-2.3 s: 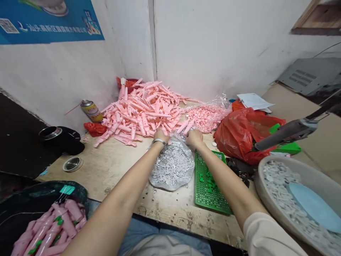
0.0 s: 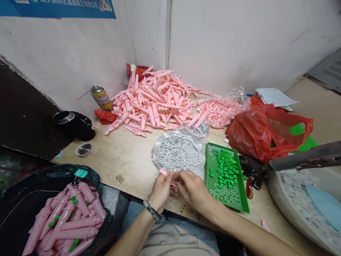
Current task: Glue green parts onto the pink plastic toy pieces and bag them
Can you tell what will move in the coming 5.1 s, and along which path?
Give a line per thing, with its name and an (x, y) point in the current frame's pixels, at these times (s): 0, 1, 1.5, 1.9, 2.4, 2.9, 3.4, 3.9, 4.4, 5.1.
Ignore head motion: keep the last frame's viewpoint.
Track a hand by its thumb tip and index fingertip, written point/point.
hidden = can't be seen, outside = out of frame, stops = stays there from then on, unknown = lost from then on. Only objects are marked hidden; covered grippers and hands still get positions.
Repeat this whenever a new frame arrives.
pink plastic toy body: (173, 181) (174, 175) (175, 176) (182, 181) (179, 176) (174, 175) (180, 188) (178, 189) (178, 185) (177, 196)
left hand: (177, 170)/(177, 179) (175, 166)/(176, 170) (174, 167)/(176, 169) (178, 167)/(179, 170) (178, 167)/(180, 170) (170, 165)/(171, 166) (177, 179)/(175, 168) (180, 181)/(176, 169) (178, 176)/(175, 166) (180, 177)/(179, 170)
right hand: (178, 182)/(174, 184) (181, 178)/(177, 175) (185, 190)/(175, 183) (192, 154)/(190, 157) (184, 178)/(181, 179) (187, 174)/(179, 168) (186, 157)/(184, 156) (185, 158)/(183, 154) (182, 177)/(178, 178) (175, 169)/(169, 167)

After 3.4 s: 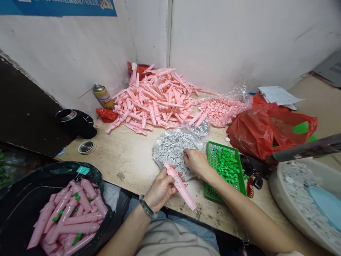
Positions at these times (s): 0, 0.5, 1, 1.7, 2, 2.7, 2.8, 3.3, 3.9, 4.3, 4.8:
pink plastic toy body: (180, 186) (178, 187) (178, 183) (177, 193) (168, 187) (165, 184) (167, 185) (165, 179) (168, 166) (172, 167) (173, 167)
pink plastic shell half: hidden hidden hidden hidden hidden hidden hidden hidden (173, 159) (171, 165) (172, 166)
left hand: (177, 177)/(175, 166) (180, 179)/(176, 167) (178, 174)/(176, 164) (180, 175)/(179, 169) (168, 170)/(166, 166) (167, 173)/(166, 163) (170, 176)/(168, 164) (162, 165)/(161, 161) (172, 159)/(170, 155) (171, 166)/(172, 161) (173, 162)/(173, 159)
right hand: (187, 156)/(185, 154) (186, 157)/(183, 152) (182, 175)/(178, 176) (175, 167)/(169, 166) (165, 122)/(159, 117) (156, 154)/(159, 158) (160, 157)/(162, 161) (167, 112)/(164, 104) (178, 166)/(174, 154) (179, 173)/(173, 162) (179, 175)/(174, 162)

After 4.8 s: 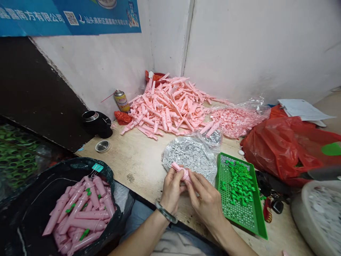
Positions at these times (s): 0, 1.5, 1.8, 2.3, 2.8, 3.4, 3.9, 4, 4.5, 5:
pink plastic toy body: (184, 174) (184, 166) (183, 167) (180, 167) (185, 170) (189, 174) (202, 190) (203, 193) (201, 188) (197, 186)
small green plastic part: hidden hidden hidden hidden hidden hidden hidden hidden (222, 187) (206, 186)
left hand: (185, 169)/(184, 166) (175, 157)/(175, 156) (180, 161)/(176, 159) (181, 161)/(174, 161) (186, 165)/(177, 162) (189, 167)/(182, 164) (199, 171)/(206, 174) (200, 170)/(208, 174) (202, 171)/(205, 175) (199, 171)/(201, 174)
right hand: (190, 183)/(186, 170) (218, 128)/(218, 127) (224, 130)/(225, 130) (206, 163)/(204, 159) (209, 175)/(207, 169) (212, 187)/(207, 179) (231, 189)/(229, 182) (229, 188)/(224, 178) (223, 189)/(217, 185) (211, 189)/(204, 182)

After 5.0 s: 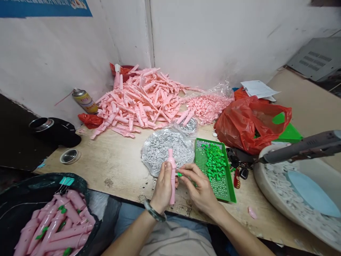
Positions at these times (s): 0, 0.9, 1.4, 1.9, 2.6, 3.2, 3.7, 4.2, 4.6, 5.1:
grey electric screwdriver: (304, 149) (304, 149) (240, 150) (237, 155) (237, 155) (314, 216) (314, 165) (314, 130) stops
pink plastic toy body: (172, 177) (171, 187) (189, 191) (188, 191) (187, 190) (190, 191) (184, 191) hidden hidden hidden
small green plastic part: (179, 175) (179, 197) (196, 189) (193, 192) hidden hidden hidden hidden hidden hidden
left hand: (170, 162)/(175, 164) (187, 185)/(178, 178) (195, 176)/(192, 179) (190, 171)/(192, 177) (182, 168)/(194, 176) (188, 169)/(194, 179) (189, 172)/(191, 184) (101, 166)/(100, 159) (166, 129)/(163, 124) (151, 126)/(153, 127)
right hand: (184, 177)/(177, 172) (247, 164)/(260, 153) (213, 152)/(214, 156) (212, 153)/(214, 157) (211, 153)/(213, 157) (224, 197)/(221, 197) unknown

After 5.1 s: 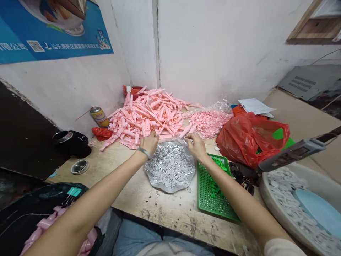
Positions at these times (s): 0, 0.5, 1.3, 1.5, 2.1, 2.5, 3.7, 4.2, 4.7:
pink plastic toy body: hidden (164, 182) (167, 192) (166, 192) (162, 189) (160, 188) (164, 184) (163, 189) (164, 199)
left hand: (157, 139)/(158, 140) (164, 175)/(170, 177) (161, 180)/(165, 184) (160, 180)/(164, 183) (162, 179)/(166, 182) (159, 178)/(163, 180) (165, 177)/(168, 178) (158, 176)/(160, 178) (165, 189)/(163, 179)
right hand: (187, 138)/(185, 138) (172, 185)/(170, 188) (169, 175)/(166, 175) (170, 170)/(168, 173) (167, 194)/(167, 197) (168, 186)/(163, 187) (169, 184)/(165, 186) (173, 165)/(167, 165) (172, 157)/(169, 156)

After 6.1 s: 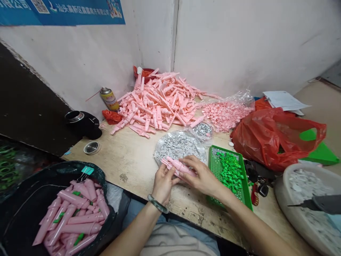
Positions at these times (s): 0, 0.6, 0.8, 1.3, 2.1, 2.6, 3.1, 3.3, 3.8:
pink plastic toy body: (175, 170) (176, 171) (176, 171) (176, 173) (175, 166) (176, 170) (175, 160) (179, 160) (176, 156)
pink plastic shell half: (181, 166) (176, 169) (175, 170) (176, 172) hidden hidden hidden hidden hidden
left hand: (178, 164)/(174, 159) (174, 168)/(175, 163) (176, 165)/(176, 163) (179, 166)/(178, 166) (168, 157)/(168, 156) (171, 160)/(173, 162) (167, 153)/(165, 151) (169, 154)/(170, 153) (175, 152)/(169, 150)
right hand: (184, 173)/(177, 162) (180, 174)/(176, 166) (180, 174)/(176, 167) (180, 178)/(176, 170) (186, 172)/(183, 165) (191, 180)/(182, 170) (191, 153)/(187, 152) (213, 120)/(210, 119) (197, 143)/(193, 139)

